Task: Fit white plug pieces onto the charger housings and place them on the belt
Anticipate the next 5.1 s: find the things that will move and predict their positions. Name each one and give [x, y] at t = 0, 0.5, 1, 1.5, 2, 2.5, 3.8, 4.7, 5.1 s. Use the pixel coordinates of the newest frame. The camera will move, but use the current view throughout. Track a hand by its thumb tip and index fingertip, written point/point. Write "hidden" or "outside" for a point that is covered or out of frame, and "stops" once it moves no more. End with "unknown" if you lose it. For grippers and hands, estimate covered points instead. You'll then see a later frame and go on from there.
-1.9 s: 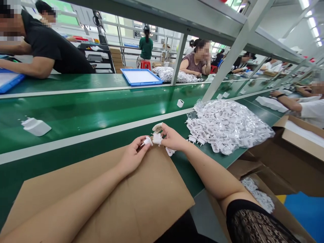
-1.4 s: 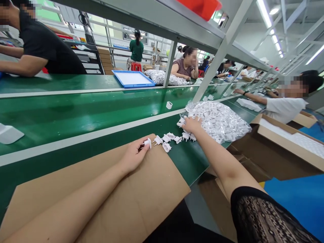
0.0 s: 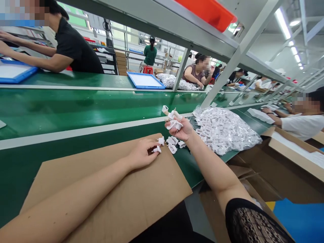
white charger housing: [165, 109] [165, 109] [165, 109] [165, 109] [149, 112] [148, 147] [139, 157] [114, 114] [81, 118]
handful of white plug pieces: [174, 121] [161, 134] [159, 138] [163, 132] [165, 132] [156, 140] [152, 149] [162, 157] [160, 139]
white two-pin plug piece: [157, 149] [157, 158] [157, 158] [157, 158] [157, 158] [157, 158] [157, 158] [159, 161] hidden
left hand: [158, 152]/[163, 147] [155, 137]/[154, 137] [152, 137]/[153, 137] [145, 116]/[144, 119] [146, 116]/[146, 111] [151, 154]/[148, 147] [149, 155]/[142, 146] [119, 119]/[111, 118] [142, 127]/[139, 126]
right hand: [171, 113]/[164, 116] [157, 138]/[151, 129] [161, 138]/[157, 133] [164, 135]/[160, 130] [162, 131]/[161, 130] [157, 141]/[152, 136] [158, 149]/[153, 152] [163, 163]/[158, 158] [152, 139]/[152, 135]

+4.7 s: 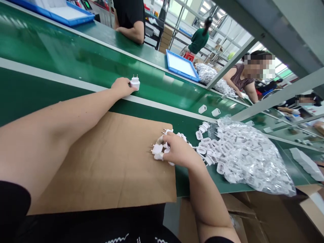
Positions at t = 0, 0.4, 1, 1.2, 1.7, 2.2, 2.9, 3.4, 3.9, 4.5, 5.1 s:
white charger housing: [135, 84] [92, 65] [92, 65] [92, 65] [92, 65] [92, 65] [92, 65] [92, 65] [92, 65] [92, 65] hidden
white charger housing: [202, 109] [202, 109] [202, 109] [202, 109] [202, 109] [202, 109] [202, 109] [169, 99] [155, 132] [143, 129] [138, 128]
handful of white plug pieces: [161, 149] [168, 130] [168, 129] [168, 128] [164, 133] [163, 134] [146, 142] [157, 136] [169, 128] [159, 132] [159, 133]
left hand: [138, 92]/[131, 88] [155, 109]/[153, 107] [161, 125]/[162, 122] [160, 122]/[162, 122] [156, 128]/[151, 128] [156, 123]/[152, 127] [153, 101]/[152, 102] [164, 102]/[167, 99] [157, 137]/[160, 130] [154, 137]/[154, 133] [154, 136]/[157, 131]
right hand: [159, 156]/[157, 148] [160, 126]/[162, 122] [165, 129]/[165, 122] [164, 128]/[166, 124] [158, 130]/[163, 131] [158, 127]/[158, 131] [149, 145]/[145, 141] [157, 138]/[155, 132] [167, 129]/[164, 123] [157, 132]/[153, 127] [158, 134]/[154, 129]

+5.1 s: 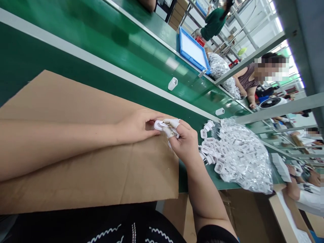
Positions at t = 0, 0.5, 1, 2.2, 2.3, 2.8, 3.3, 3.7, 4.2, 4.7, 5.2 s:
white charger housing: [157, 126] [164, 130] [144, 58] outside stops
white charger housing: [173, 84] [173, 84] [173, 84] [163, 131] [164, 132] [161, 129] [154, 129] [149, 128] [154, 134] [161, 124] [149, 59]
handful of white plug pieces: [169, 129] [168, 129] [189, 124] [175, 132] [176, 132] [172, 132] [169, 130] [164, 129] [164, 129] [191, 130] [182, 124]
left hand: [163, 132]/[166, 126] [163, 134]/[155, 129] [147, 64]/[139, 61] [160, 135]/[155, 127] [159, 136]/[158, 127] [166, 125]/[165, 124] [159, 134]/[156, 127] [159, 134]/[151, 131] [160, 137]/[151, 124] [157, 119]/[148, 116] [153, 69]/[139, 56]
right hand: [168, 129]/[163, 124] [167, 131]/[162, 127] [196, 110]/[189, 112] [171, 134]/[171, 121] [170, 134]/[173, 122] [165, 131]/[167, 121] [166, 128]/[162, 122] [162, 129]/[158, 129] [163, 130]/[159, 130] [174, 129]/[174, 120] [178, 123]/[178, 118]

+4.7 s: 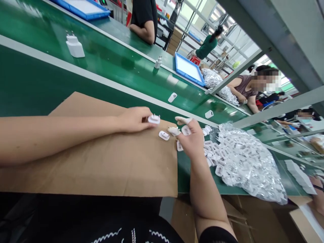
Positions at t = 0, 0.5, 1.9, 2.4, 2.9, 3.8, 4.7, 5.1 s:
white charger housing: [154, 120] [147, 78] [109, 64] [109, 64] [109, 64] [109, 64] [109, 64] hidden
white charger housing: [172, 97] [172, 97] [150, 122] [154, 125] [160, 85] [119, 63] stops
white charger housing: [209, 114] [209, 114] [209, 114] [209, 114] [209, 114] [178, 99] [158, 125] [157, 127]
handful of white plug pieces: [184, 130] [177, 126] [166, 132] [167, 130] [173, 132] [172, 130] [169, 129] [167, 129]
left hand: [155, 123]/[148, 121] [152, 84]/[141, 76] [163, 136]/[158, 135] [162, 136]/[156, 133] [159, 90]/[152, 88] [171, 102]/[172, 100] [164, 134]/[165, 130] [163, 133]/[163, 129]
right hand: [170, 130]/[170, 123] [173, 125]/[174, 121] [167, 133]/[160, 126] [165, 134]/[160, 128] [177, 135]/[175, 129] [166, 131]/[168, 127] [165, 128]/[162, 124] [168, 132]/[164, 133]

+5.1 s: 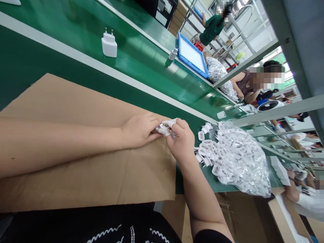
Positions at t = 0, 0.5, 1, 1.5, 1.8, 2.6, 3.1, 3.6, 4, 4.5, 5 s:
white charger housing: [158, 128] [188, 127] [168, 70] hidden hidden hidden hidden hidden hidden hidden hidden
handful of white plug pieces: [168, 128] [193, 131] [183, 136] [198, 123] [197, 121] [172, 119] [169, 114] [167, 120] [168, 120] [169, 122] [166, 131]
brown cardboard sheet: [92, 147] [92, 147] [92, 147] [103, 141] [92, 155] [124, 159] stops
left hand: [163, 133]/[163, 127] [166, 121]/[157, 117] [160, 74]/[151, 69] [165, 126]/[166, 110] [159, 136]/[160, 130] [149, 114]/[155, 104] [155, 120]/[162, 111] [165, 117]/[162, 113] [166, 116]/[160, 107] [167, 122]/[163, 113] [160, 116]/[158, 108]
right hand: [169, 131]/[164, 132] [178, 131]/[183, 118] [181, 142]/[179, 129] [195, 126]/[195, 116] [206, 116]/[192, 113] [174, 122]/[171, 117] [171, 120]/[167, 118] [166, 125]/[162, 115] [163, 122]/[166, 111] [163, 122]/[163, 117] [170, 137]/[165, 130]

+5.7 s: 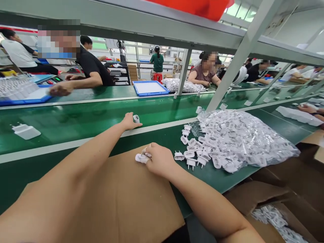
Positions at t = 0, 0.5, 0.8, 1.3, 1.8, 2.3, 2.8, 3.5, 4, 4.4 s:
white charger housing: [136, 119] [118, 156] [110, 171] [116, 169] [115, 170] [114, 172] [116, 172] [116, 173] [119, 138] [123, 134]
handful of white plug pieces: [143, 158] [148, 148] [146, 153] [142, 162] [141, 162] [141, 161] [142, 162] [143, 159] [148, 150] [151, 146]
left hand: [141, 125]/[136, 115] [139, 157]/[129, 150] [142, 177]/[135, 162] [139, 169]/[139, 167] [139, 170]/[138, 169] [139, 171]/[138, 169] [139, 170]/[138, 169] [140, 170]/[138, 169] [132, 137]/[127, 133] [134, 133]/[138, 131]
right hand: [148, 161]/[141, 156] [146, 150]/[145, 147] [147, 155]/[144, 152] [146, 161]/[140, 160] [145, 161]/[140, 159] [144, 161]/[140, 161] [146, 162]/[140, 161] [141, 162]/[139, 160] [141, 153]/[143, 145] [142, 146]/[144, 140]

